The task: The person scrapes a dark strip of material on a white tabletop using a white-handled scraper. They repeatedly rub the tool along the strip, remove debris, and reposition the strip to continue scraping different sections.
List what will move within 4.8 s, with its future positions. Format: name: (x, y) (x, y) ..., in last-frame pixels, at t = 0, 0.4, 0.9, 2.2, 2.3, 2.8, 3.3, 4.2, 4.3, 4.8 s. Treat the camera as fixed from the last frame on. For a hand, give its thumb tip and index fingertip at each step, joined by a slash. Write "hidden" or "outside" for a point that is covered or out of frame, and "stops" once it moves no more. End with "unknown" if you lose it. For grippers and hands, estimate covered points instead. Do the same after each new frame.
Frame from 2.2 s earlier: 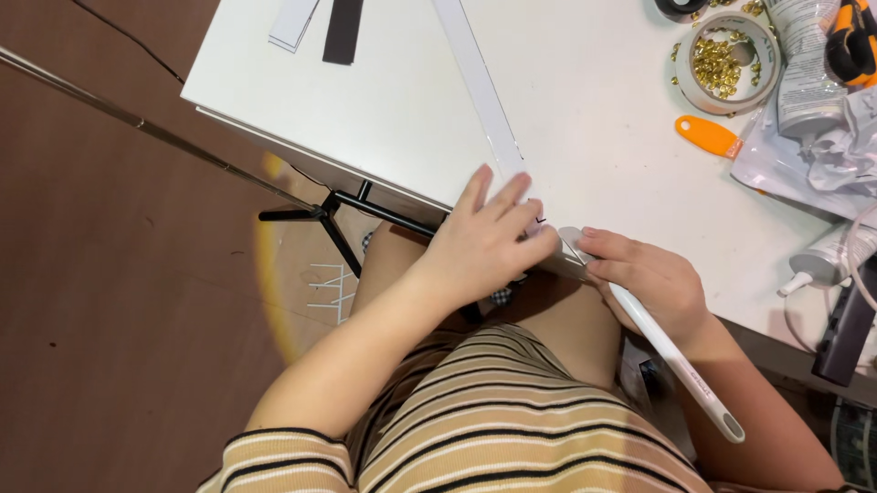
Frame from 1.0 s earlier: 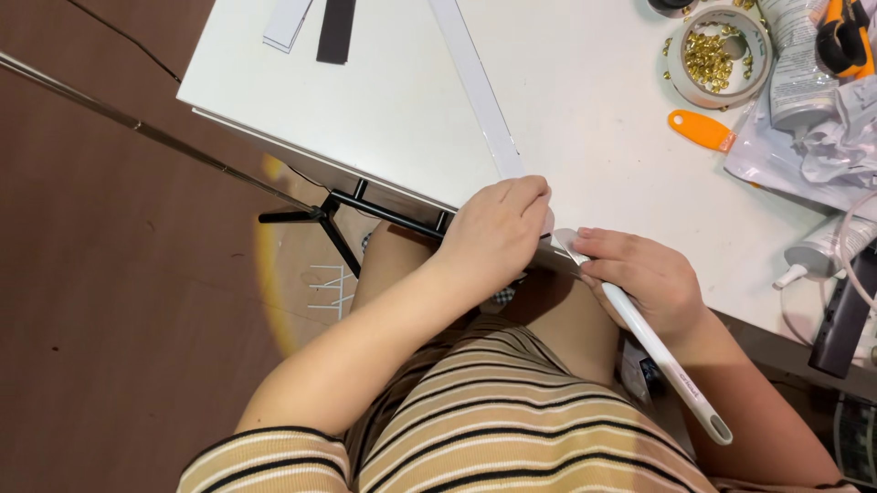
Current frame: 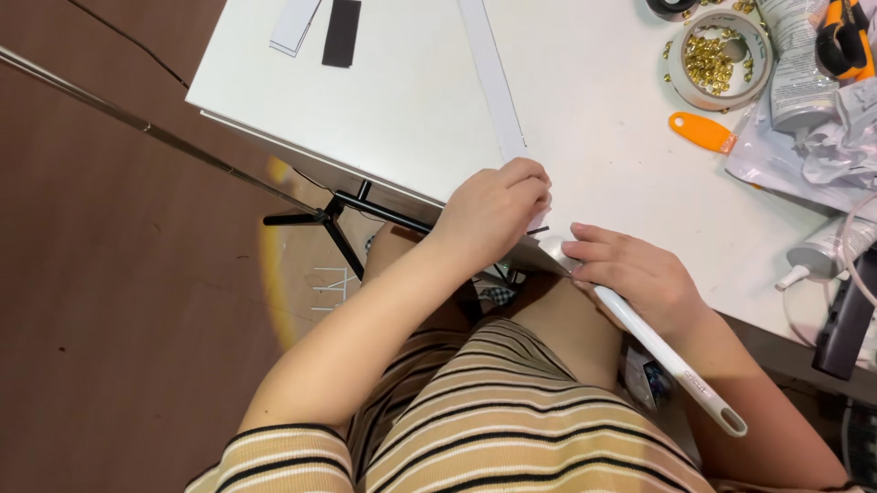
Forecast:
white-handled scraper: (644, 336) (627, 328) (624, 327) (697, 152) (687, 155) (627, 324) (602, 312) (609, 309) (602, 311) (622, 217)
left hand: (543, 202)/(537, 201) (543, 193)/(529, 141) (540, 191)/(529, 139) (534, 196)/(530, 143) (534, 210)/(530, 144) (532, 207)/(528, 146) (529, 204)/(529, 147) (549, 232)/(528, 135) (548, 232)/(530, 136) (541, 231)/(527, 137)
right hand: (573, 271)/(571, 274) (562, 273)/(560, 263) (579, 273)/(557, 260) (574, 203)/(569, 193) (580, 196)/(577, 186) (567, 273)/(559, 257) (553, 264)/(555, 246) (568, 250)/(554, 237) (562, 246)/(553, 237) (556, 214)/(556, 201)

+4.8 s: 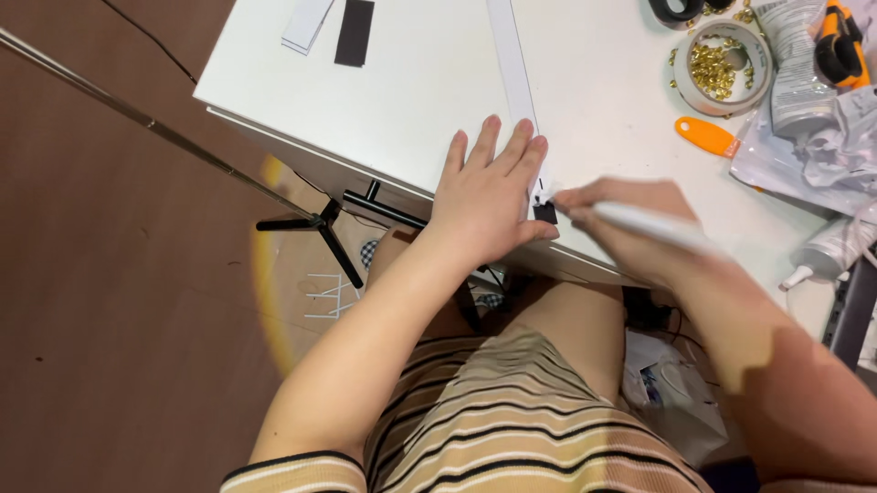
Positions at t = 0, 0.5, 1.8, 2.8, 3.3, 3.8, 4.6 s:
white-handled scraper: (634, 220) (708, 189) (695, 156) (605, 294) (676, 115) (605, 292) (615, 247)
left hand: (553, 234)/(539, 142) (545, 199)/(542, 149) (531, 180)/(538, 158) (539, 182)/(537, 159) (542, 216)/(540, 149) (552, 228)/(536, 117) (542, 225)/(535, 121)
right hand: (568, 217)/(567, 205) (583, 208)/(583, 194) (573, 188)/(576, 187) (569, 238)/(554, 228) (580, 171)/(583, 168) (571, 236)/(548, 221) (552, 199)/(546, 188)

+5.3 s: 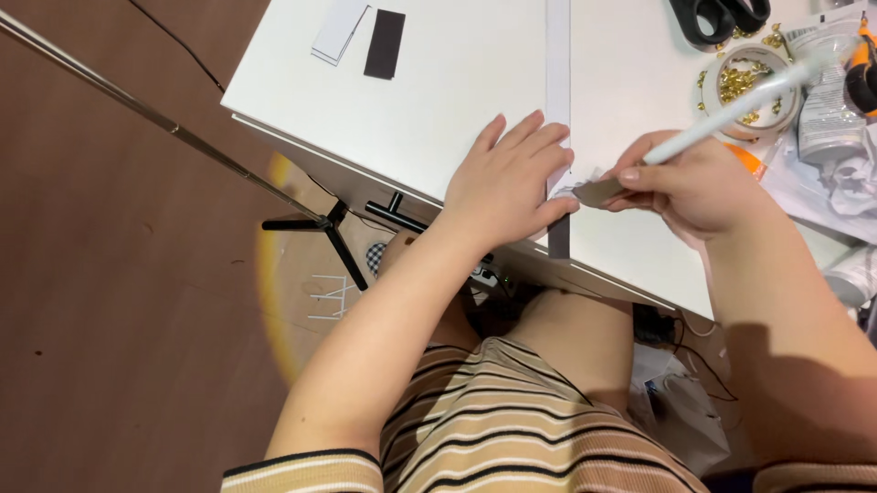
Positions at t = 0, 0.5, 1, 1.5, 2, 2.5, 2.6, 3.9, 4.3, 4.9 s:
white-handled scraper: (713, 123) (628, 324) (630, 317) (634, 297) (655, 205) (728, 146) (738, 169) (612, 312) (690, 259) (638, 271)
left hand: (575, 210)/(565, 166) (567, 185)/(565, 162) (569, 260)/(569, 156) (558, 238)/(569, 155) (572, 223)/(569, 150) (581, 186)/(570, 162) (580, 180)/(569, 164) (508, 56)/(507, 41) (580, 282)/(574, 209) (555, 235)/(574, 215)
right hand: (621, 178)/(620, 175) (592, 264)/(573, 251) (594, 252)/(581, 247) (585, 235)/(578, 232) (583, 197)/(578, 189) (623, 175)/(622, 169) (631, 181)/(633, 174) (579, 253)/(570, 244) (603, 222)/(596, 209) (598, 226)/(581, 206)

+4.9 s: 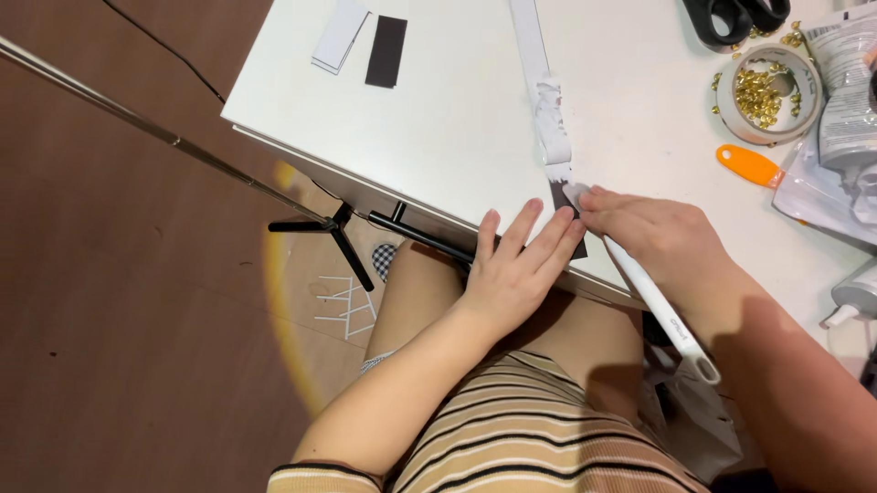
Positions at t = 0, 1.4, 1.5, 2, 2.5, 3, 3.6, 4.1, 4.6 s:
white-handled scraper: (644, 283) (640, 245) (657, 164) (675, 282) (637, 273) (665, 208) (630, 271) (631, 260) (642, 279)
long dark strip with white paper backing: (544, 110) (556, 111) (557, 112) (561, 115) stops
right hand: (603, 236)/(585, 216) (575, 192)/(568, 190) (585, 173)/(580, 164) (609, 240)/(585, 226) (601, 228)/(578, 202) (583, 183)/(574, 172) (600, 229)/(573, 201) (598, 233)/(572, 193) (613, 234)/(588, 209)

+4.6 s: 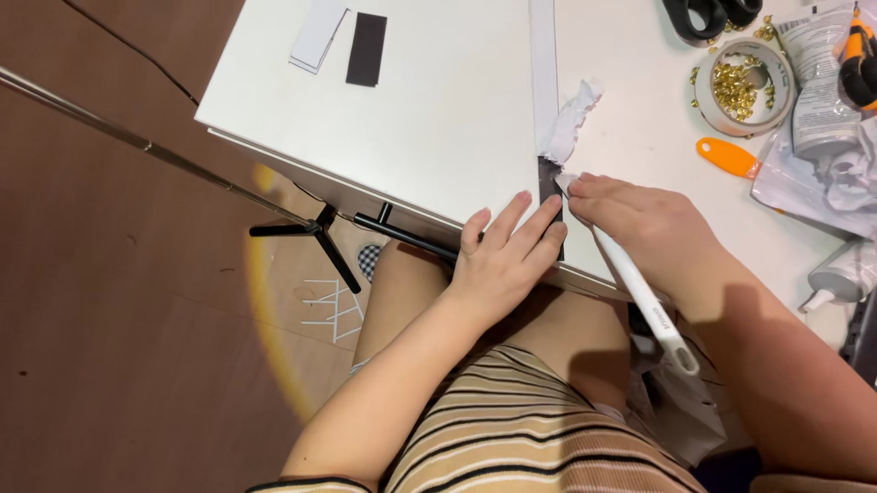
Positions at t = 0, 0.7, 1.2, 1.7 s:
white-handled scraper: (628, 273) (607, 254) (602, 224) (668, 70)
long dark strip with white paper backing: (547, 114) (539, 116) (532, 112) (567, 137)
left hand: (553, 232)/(556, 230) (557, 236)/(553, 235) (554, 241)/(551, 231) (560, 273)/(558, 283)
right hand: (598, 229)/(572, 204) (573, 196)/(562, 192) (559, 164)/(549, 162) (607, 143)/(601, 144)

